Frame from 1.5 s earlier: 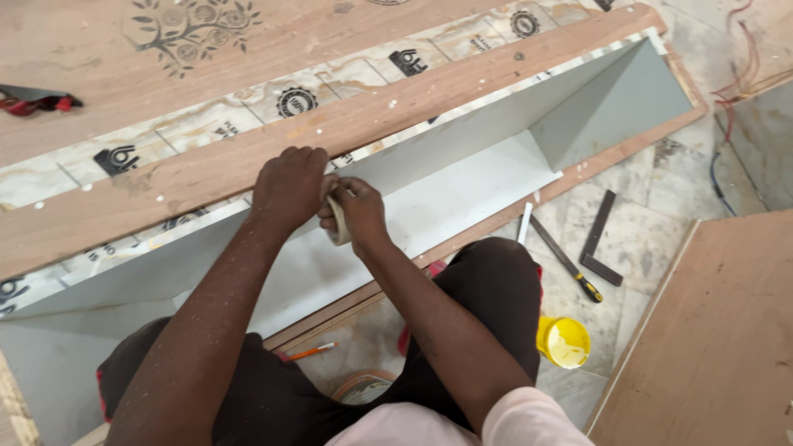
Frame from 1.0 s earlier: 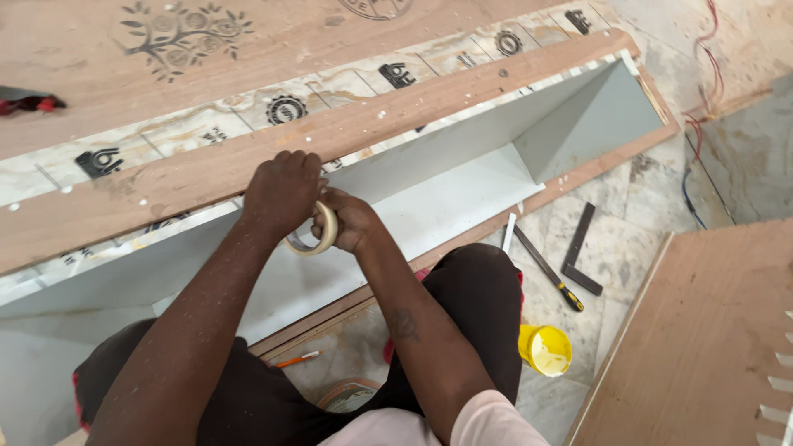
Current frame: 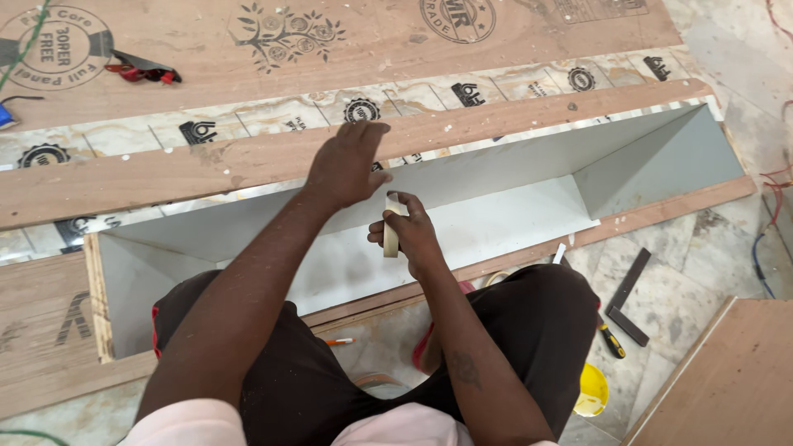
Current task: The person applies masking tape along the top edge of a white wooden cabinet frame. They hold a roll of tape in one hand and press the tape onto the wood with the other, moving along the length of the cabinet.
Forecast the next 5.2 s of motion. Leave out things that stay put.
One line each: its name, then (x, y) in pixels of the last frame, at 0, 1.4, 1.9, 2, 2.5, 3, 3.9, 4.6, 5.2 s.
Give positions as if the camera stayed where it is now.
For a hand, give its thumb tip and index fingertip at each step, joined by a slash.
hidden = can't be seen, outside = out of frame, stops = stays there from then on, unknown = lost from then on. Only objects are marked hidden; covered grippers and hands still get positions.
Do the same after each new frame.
roll of masking tape: (392, 232) (379, 220) (375, 222) (375, 222) (380, 221) (377, 222) (388, 256) (369, 233) (367, 237)
left hand: (389, 177)/(385, 128) (381, 148)/(372, 149) (390, 171)/(370, 171) (386, 173)/(367, 173) (386, 187)/(375, 178) (385, 190)/(373, 167) (369, 195)/(374, 148) (383, 182)/(368, 180) (359, 156)/(350, 157)
right hand: (388, 214)/(391, 195) (383, 187)/(382, 187) (382, 185)/(379, 197) (381, 185)/(378, 195) (383, 183)/(379, 193) (383, 188)/(377, 194) (385, 233)/(391, 219) (361, 212)/(387, 181) (367, 206)/(366, 201)

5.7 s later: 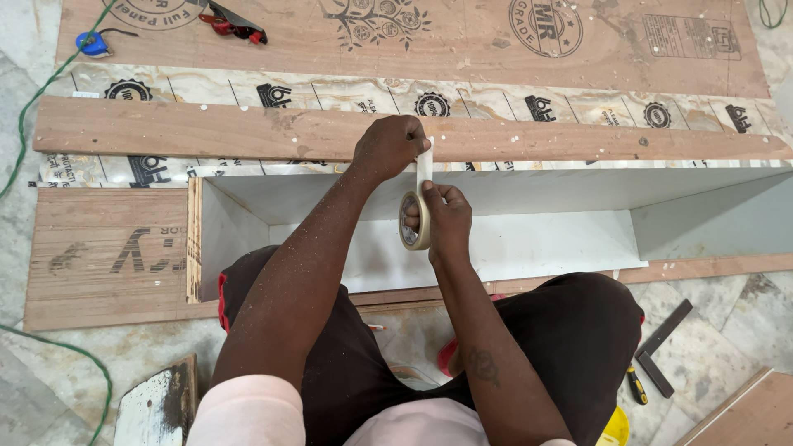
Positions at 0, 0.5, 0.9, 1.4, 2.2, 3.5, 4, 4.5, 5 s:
roll of masking tape: (415, 221) (409, 216) (402, 216) (402, 213) (373, 221) (390, 212) (383, 214) stops
left hand: (428, 145)/(418, 148) (417, 166)/(406, 164) (418, 170)/(390, 168) (428, 172)/(411, 167) (412, 184)/(403, 168) (401, 148)/(390, 146) (395, 140)/(385, 140) (394, 153)/(382, 154) (397, 164)/(377, 157)
right hand: (427, 182)/(424, 191) (422, 185)/(419, 192) (417, 181)/(411, 191) (418, 178)/(411, 188) (395, 190)/(386, 193) (397, 182)/(406, 172) (391, 179)/(389, 176) (388, 179)/(387, 184) (391, 177)/(393, 185)

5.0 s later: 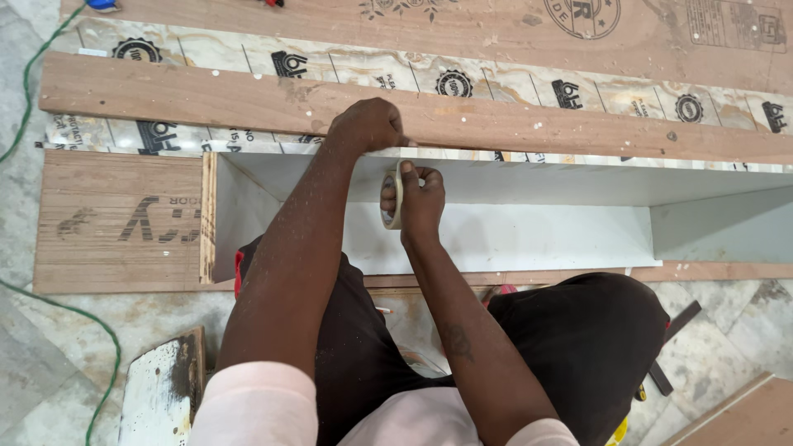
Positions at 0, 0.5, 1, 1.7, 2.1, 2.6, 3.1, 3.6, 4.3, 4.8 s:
roll of masking tape: (393, 199) (386, 196) (363, 200) (387, 214) (380, 198) (365, 202) (363, 200) (364, 203) (366, 198) (351, 196)
left hand: (412, 148)/(392, 139) (406, 159)/(398, 141) (403, 161)/(394, 143) (401, 185)/(393, 159) (396, 147)/(382, 141) (386, 128)/(373, 123) (386, 126)/(374, 123) (390, 147)/(369, 140) (378, 162)/(373, 141) (360, 151)/(356, 139)
right hand: (407, 161)/(407, 170) (407, 161)/(398, 165) (377, 171)/(373, 171) (384, 192)/(398, 161) (391, 171)/(407, 157) (375, 165)/(380, 164) (374, 163)/(373, 166) (373, 161)/(370, 173) (378, 159)/(373, 168) (370, 162)/(358, 160)

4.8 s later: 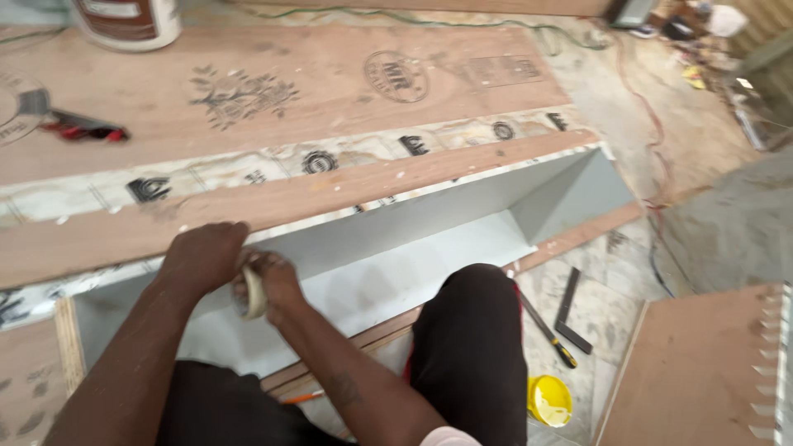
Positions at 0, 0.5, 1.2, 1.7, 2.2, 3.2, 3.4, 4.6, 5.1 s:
roll of masking tape: (249, 291) (223, 296) (375, 191) (354, 212) (336, 213) (412, 185) (423, 187) (316, 259) (300, 259)
white wooden cabinet frame: (365, 266) (365, 266) (311, 283) (353, 272) (337, 276) (406, 254) (430, 242) stops
left hand: (242, 249)/(235, 240) (252, 254)/(237, 241) (197, 265)/(189, 237) (225, 269)/(222, 235) (72, 296)/outside (170, 280)/(142, 296) (206, 274)/(177, 292) (310, 230)/(298, 225) (296, 211)/(286, 212)
right hand: (259, 255)/(246, 257) (244, 262)/(233, 263) (365, 212)/(368, 200) (335, 215)/(340, 201) (305, 246)/(308, 216) (407, 184)/(409, 174) (417, 185)/(416, 173) (312, 248)/(311, 219) (297, 240)/(314, 231)

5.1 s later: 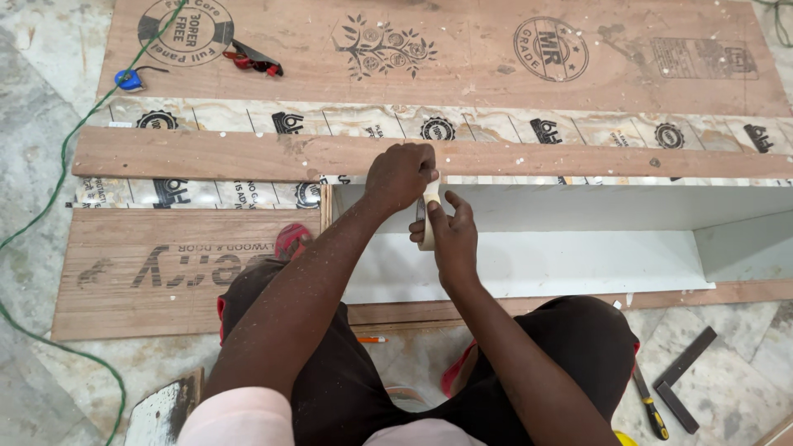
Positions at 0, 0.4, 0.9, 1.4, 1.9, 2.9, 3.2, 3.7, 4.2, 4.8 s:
roll of masking tape: (428, 221) (422, 228) (422, 228) (416, 230) (415, 232) (412, 231) (383, 236) (426, 265) (415, 267) (414, 270)
left hand: (436, 172)/(425, 171) (432, 170)/(424, 168) (429, 168)/(420, 166) (424, 169)/(416, 167) (422, 188)/(410, 185) (424, 198)/(413, 181) (424, 199)/(413, 182) (392, 199)/(387, 175) (412, 193)/(388, 177) (382, 183)/(395, 162)
right hand: (432, 202)/(446, 196) (428, 201)/(432, 201) (426, 202)/(431, 198) (421, 201)/(424, 199) (424, 201)/(426, 207) (426, 197)/(416, 203) (407, 210)/(398, 207) (437, 236)/(431, 242) (421, 237)/(420, 243) (419, 239)/(418, 245)

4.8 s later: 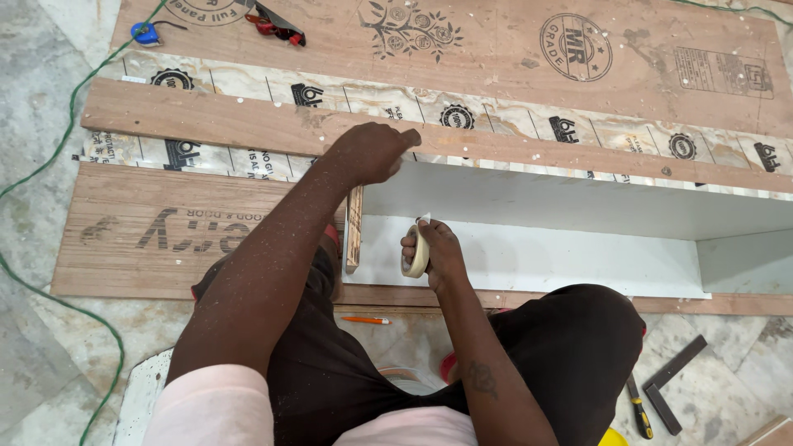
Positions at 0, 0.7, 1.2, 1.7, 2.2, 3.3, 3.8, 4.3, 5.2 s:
roll of masking tape: (415, 250) (414, 234) (418, 233) (420, 223) (417, 222) (405, 219) stops
left hand: (392, 160)/(407, 141) (373, 157)/(359, 148) (352, 140)/(357, 136) (416, 150)/(403, 141) (432, 177)/(425, 171) (430, 141)/(421, 138) (427, 142)/(418, 142) (419, 170)/(416, 166) (418, 184)/(408, 163)
right hand: (423, 220)/(421, 226) (414, 206)/(413, 202) (419, 206)/(419, 200) (419, 199)/(424, 187) (426, 190)/(425, 176) (417, 185)/(415, 188) (417, 181)/(411, 193) (413, 179)/(408, 193) (415, 183)/(405, 187)

